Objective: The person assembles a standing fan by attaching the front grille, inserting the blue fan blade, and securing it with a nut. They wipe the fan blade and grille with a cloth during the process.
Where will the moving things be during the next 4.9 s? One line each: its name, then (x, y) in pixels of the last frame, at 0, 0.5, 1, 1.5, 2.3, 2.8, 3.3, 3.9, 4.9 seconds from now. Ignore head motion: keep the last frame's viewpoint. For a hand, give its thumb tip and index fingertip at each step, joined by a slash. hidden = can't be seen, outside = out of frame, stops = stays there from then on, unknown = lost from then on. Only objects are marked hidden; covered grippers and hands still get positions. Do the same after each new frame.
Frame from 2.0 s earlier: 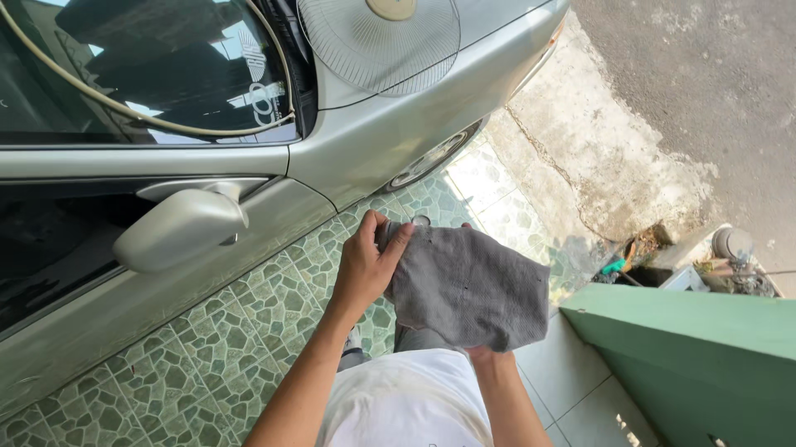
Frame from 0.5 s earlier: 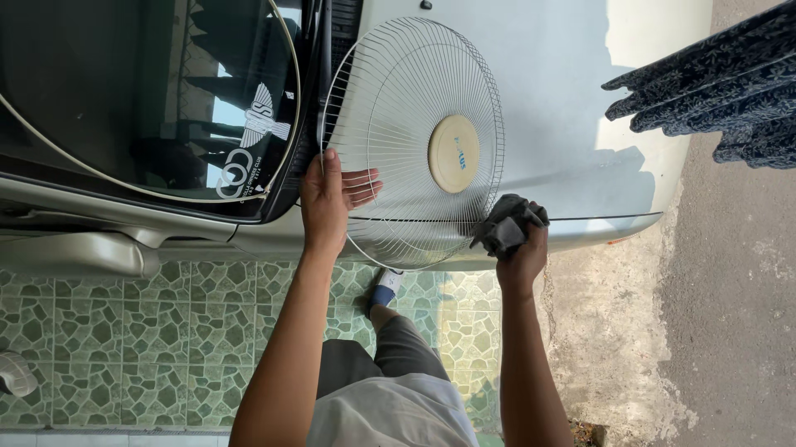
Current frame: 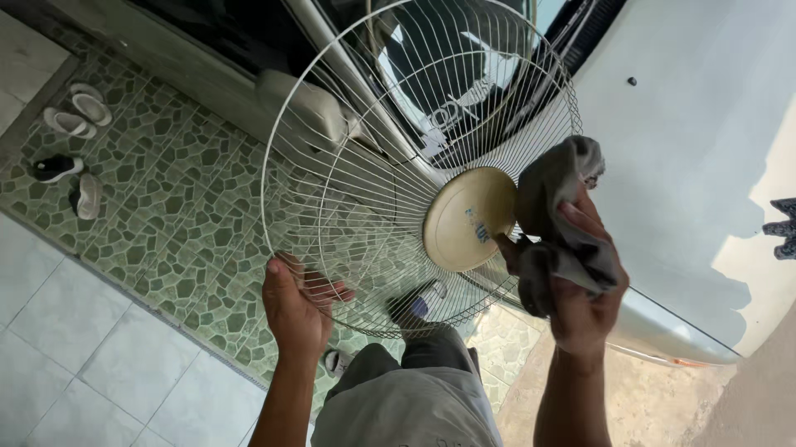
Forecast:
white wire fan grille with beige hub: (450, 201) outside outside outside hidden hidden hidden hidden hidden
gray cloth: (560, 217) outside outside outside outside outside hidden hidden hidden
left hand: (270, 267)/(301, 265) outside outside outside outside unknown
right hand: (556, 269)/(577, 204) (211, 434)/(183, 429) outside outside outside outside unknown

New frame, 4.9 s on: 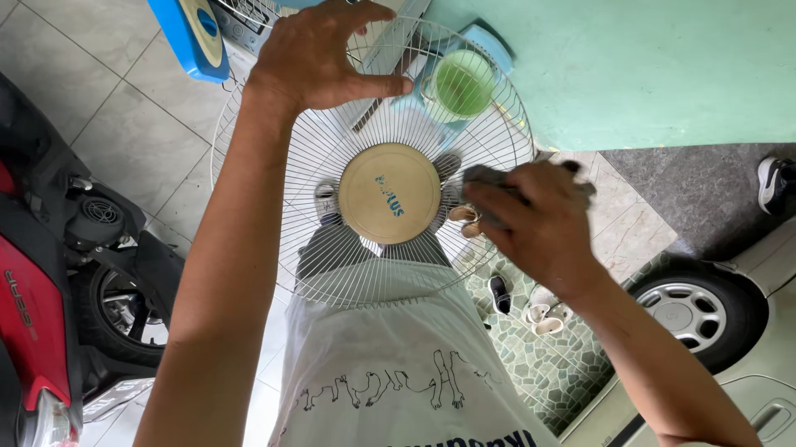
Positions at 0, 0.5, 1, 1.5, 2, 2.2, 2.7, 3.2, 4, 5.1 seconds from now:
white wire fan grille with beige hub: (388, 190) (392, 192) (387, 196) (377, 202) (372, 206) (380, 200) (380, 197) (382, 197) (391, 182) (517, 61)
gray cloth: (498, 189) (496, 185) (487, 191) (539, 191) (575, 205) (508, 216) (511, 189) (492, 202) (520, 265) (516, 226)
left hand: (402, 101)/(380, 19) (403, 106)/(385, 22) (399, 113)/(382, 27) (400, 106)/(385, 20) (391, 105)/(374, 16) (404, 95)/(375, 23) (407, 108)/(394, 27) (410, 109)/(394, 36) unknown
right hand: (477, 216)/(473, 193) (465, 206)/(451, 193) (450, 236)/(444, 199) (553, 166)/(542, 159) (614, 163)/(608, 149) (508, 223)/(510, 197) (456, 228)/(444, 219) (440, 231)/(429, 213) (544, 271)/(526, 225) (512, 208)/(535, 193)

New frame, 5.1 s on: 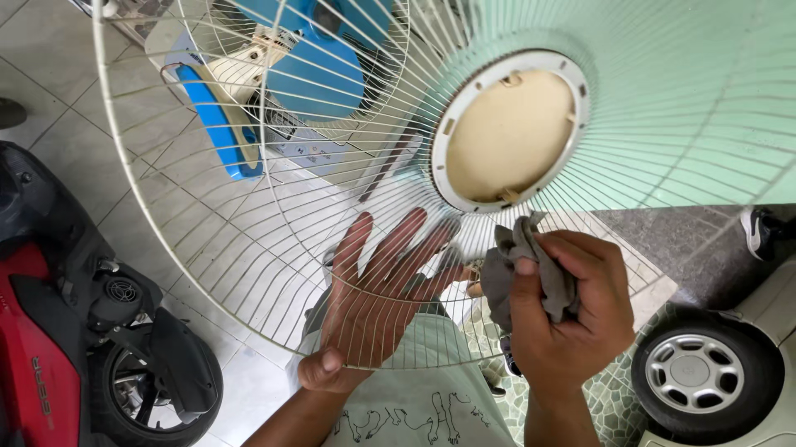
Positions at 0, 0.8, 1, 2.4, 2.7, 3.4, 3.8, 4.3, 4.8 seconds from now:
white wire fan grille with beige hub: (507, 132) (527, 128) (519, 128) (498, 89) (485, 78) (218, 30) (169, 50) (113, 40) (77, 26)
gray cloth: (520, 273) (511, 279) (492, 252) (462, 265) (448, 256) (465, 239) (485, 223) (518, 266) (554, 323)
left hand: (337, 355)/(373, 220) (329, 340)/(363, 213) (338, 345)/(362, 214) (346, 313)/(362, 204) (344, 313)/(358, 201) (166, 261)/(124, 159) (159, 268)/(113, 186) (48, 314)/(38, 210) (21, 351)/(4, 246)
right hand: (514, 256)/(534, 242) (501, 263)/(508, 247) (471, 242)/(491, 221) (419, 252)/(429, 238) (422, 239)/(426, 235) (459, 215)/(449, 210) (517, 181)/(509, 170) (559, 241)/(529, 217) (603, 273)/(559, 251)

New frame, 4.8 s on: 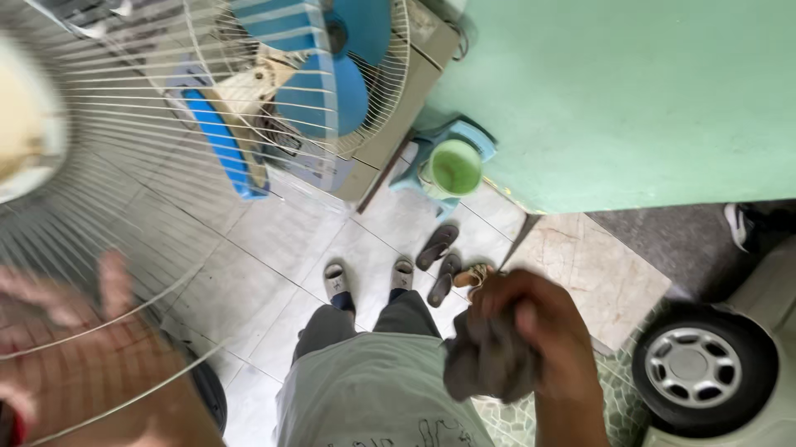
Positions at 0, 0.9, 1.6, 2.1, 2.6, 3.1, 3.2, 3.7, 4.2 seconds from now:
white wire fan grille with beige hub: (31, 124) (298, 161) (334, 156) (352, 161) (356, 212) (341, 232) (342, 252) (364, 267) (366, 250)
gray cloth: (488, 355) (346, 299) (320, 210) (287, 138) (470, 191) (356, 188) (365, 207) (434, 252) (483, 225)
left hand: outside (199, 356)/(203, 267) (211, 367)/(221, 270) (229, 345)/(250, 252) (194, 375)/(225, 285) (209, 377)/(251, 286) (207, 373)/(251, 287) (177, 350)/(239, 273) (231, 278)/(207, 230)
right hand: (521, 306)/(489, 288) (341, 338)/(310, 318) (345, 237)/(315, 209) (301, 174)/(294, 127) (511, 186)/(505, 172) (354, 219)/(350, 192) (366, 231)/(362, 210) (443, 241)/(472, 218) (480, 188)/(492, 175)

